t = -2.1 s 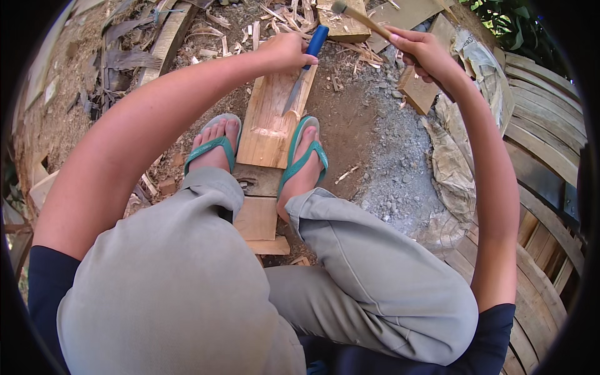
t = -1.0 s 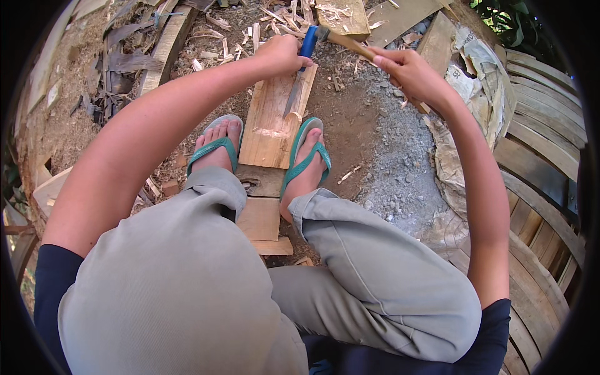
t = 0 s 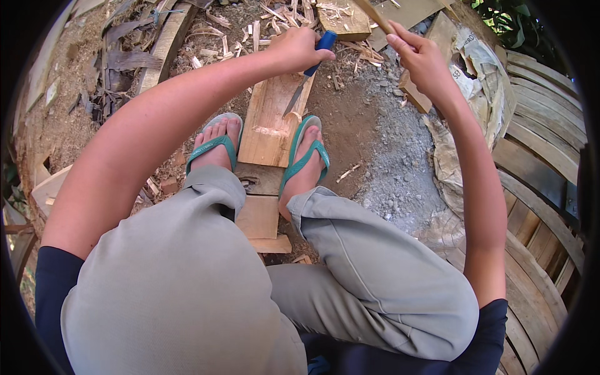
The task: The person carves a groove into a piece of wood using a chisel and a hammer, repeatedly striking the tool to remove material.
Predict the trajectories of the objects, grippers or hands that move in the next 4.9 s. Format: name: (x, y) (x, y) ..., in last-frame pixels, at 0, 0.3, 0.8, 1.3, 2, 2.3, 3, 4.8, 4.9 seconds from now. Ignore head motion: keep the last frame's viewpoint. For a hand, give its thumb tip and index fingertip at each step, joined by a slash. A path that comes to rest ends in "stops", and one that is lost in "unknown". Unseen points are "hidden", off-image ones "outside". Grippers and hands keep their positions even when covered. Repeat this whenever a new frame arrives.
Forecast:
blue-handled chisel: (308, 73) (308, 72) (312, 74) (306, 74) (305, 74) (302, 75) (292, 76) (297, 85) (299, 87)
wooden-handled claw hammer: (388, 30) (392, 31) (389, 35) (368, 57) (389, 43) (367, 54) (432, 68) (407, 63) (407, 66)
left hand: (335, 57)/(317, 52) (333, 58)/(315, 54) (337, 60)/(317, 56) (330, 57)/(315, 49) (327, 59)/(310, 53) (325, 59)/(308, 54) (310, 64)/(293, 61) (315, 73)/(305, 66) (315, 75)/(307, 68)
right hand: (387, 42)/(387, 29) (382, 45)/(383, 30) (381, 44)/(382, 30) (369, 61)/(370, 48) (377, 55)/(376, 44) (382, 49)/(369, 37) (440, 80)/(428, 64) (405, 57)/(402, 46) (405, 57)/(401, 45)

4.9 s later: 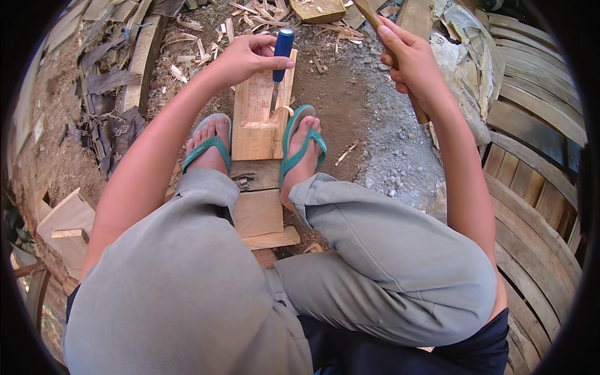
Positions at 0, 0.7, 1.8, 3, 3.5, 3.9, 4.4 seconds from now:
blue-handled chisel: (278, 75) (276, 67) (279, 68) (250, 54) (265, 51) (279, 52) (281, 46)
wooden-handled claw hammer: (384, 36) (349, 17) (334, 39) (359, 85) (342, 104) (361, 76) (494, 91)
left hand: (292, 60)/(283, 55) (291, 50)/(277, 45) (292, 51)/(277, 48) (260, 48)/(251, 37) (267, 42)/(267, 27) (283, 54)/(287, 37) (282, 51)/(286, 35)
right hand: (380, 27)/(375, 16) (342, 27)/(346, 24) (338, 31)/(336, 29) (355, 84)/(352, 77) (332, 114)/(336, 96) (360, 83)/(360, 68) (507, 127)/(505, 75)

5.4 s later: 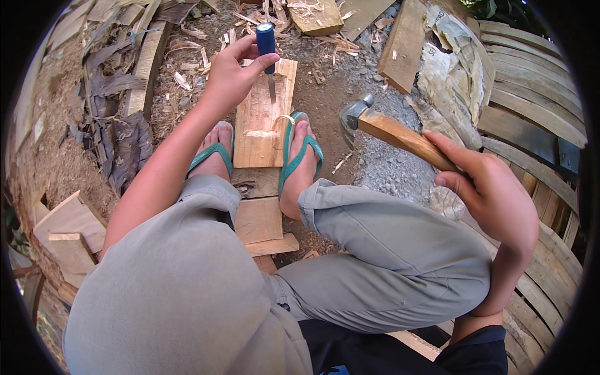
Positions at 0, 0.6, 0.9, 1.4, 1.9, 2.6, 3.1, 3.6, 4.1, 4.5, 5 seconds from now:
blue-handled chisel: (269, 66) (277, 64) (287, 60) (306, 60) (306, 58) (304, 56) (301, 59) (295, 51) (300, 55) (300, 62) (290, 72)
wooden-handled claw hammer: (422, 148) (422, 155) (423, 153) (411, 56) (397, 76) (386, 67) (398, 45) (408, 41) (388, 54) (378, 56) (381, 62)
left hand: (276, 57)/(271, 45) (280, 61)/(282, 47) (288, 66)/(293, 48) (308, 67)/(313, 53) (306, 65)/(310, 50) (310, 60)/(312, 46) (311, 55)/(311, 41) (307, 44)/(305, 27) (312, 49)/(310, 44) stops
right hand: (444, 181)/(434, 135) (440, 182)/(431, 140) (444, 181)/(434, 135) (416, 73)/(418, 38) (395, 95)/(403, 61) (393, 78)/(393, 55) (396, 60)/(394, 36) (412, 48)/(408, 26) (389, 65)/(385, 41) (389, 57)/(388, 37) (390, 50)/(387, 31)

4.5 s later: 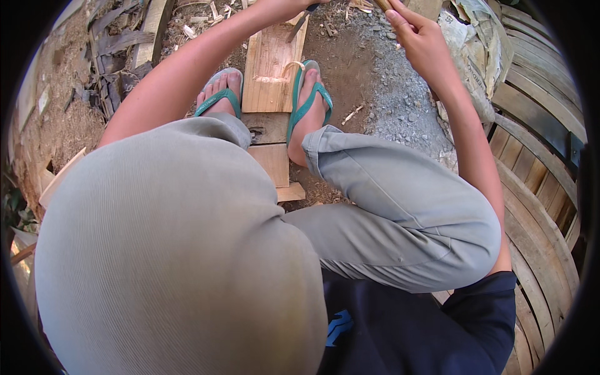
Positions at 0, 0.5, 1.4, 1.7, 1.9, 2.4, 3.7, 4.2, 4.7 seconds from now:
blue-handled chisel: (308, 12) (298, 21) (294, 23) (296, 21) (294, 20) (296, 22) (293, 22) (298, 5) (285, 4)
wooden-handled claw hammer: (386, 7) (389, 12) (408, 36) (408, 34) (406, 34) (430, 46) (431, 41) (422, 45) (412, 37)
right hand: (398, 8)/outside (398, 1)/outside outside outside outside outside outside outside outside

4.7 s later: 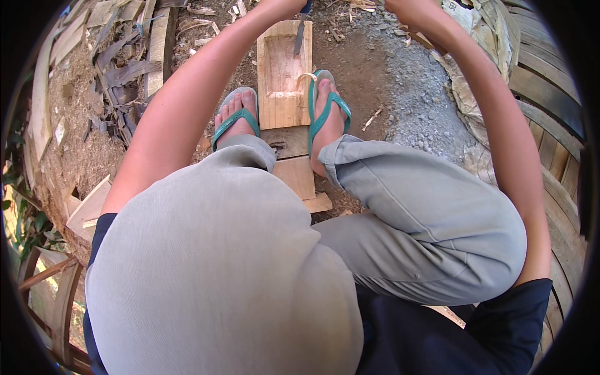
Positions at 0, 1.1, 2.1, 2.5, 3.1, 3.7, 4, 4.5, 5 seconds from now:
blue-handled chisel: (304, 14) (320, 22) (312, 14) (322, 16) (321, 15) (316, 16) (307, 16) (315, 16) (320, 16)
wooden-handled claw hammer: (435, 43) (438, 40) (429, 26) (444, 42) (442, 34) (431, 29) (438, 19) (415, 10) (430, 28)
left hand: outside (331, 18)/(329, 9) outside outside/(311, 2) outside/(311, 3) (328, 9)/(325, 10) (308, 0)/(304, 5) outside/(318, 2) outside/(317, 3)

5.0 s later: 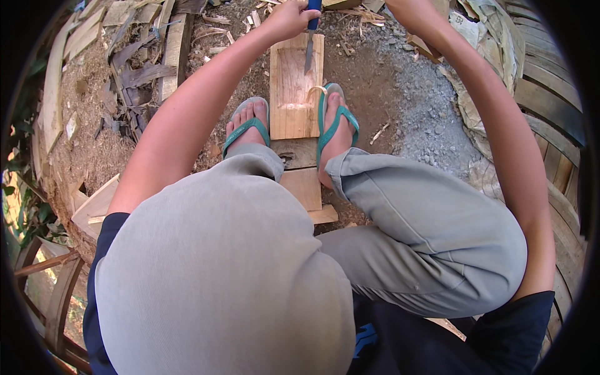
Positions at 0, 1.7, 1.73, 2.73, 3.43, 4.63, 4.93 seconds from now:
wooden-handled claw hammer: (417, 33) (399, 11) (405, 12) (420, 23) (407, 23) (434, 28) (446, 39)
left hand: (313, 13)/(308, 17) (310, 17)/(307, 20) (314, 18)/(311, 20) (307, 16)/(303, 21) (309, 17)/(302, 21) (325, 33)/(319, 27) (306, 24)/(303, 21)

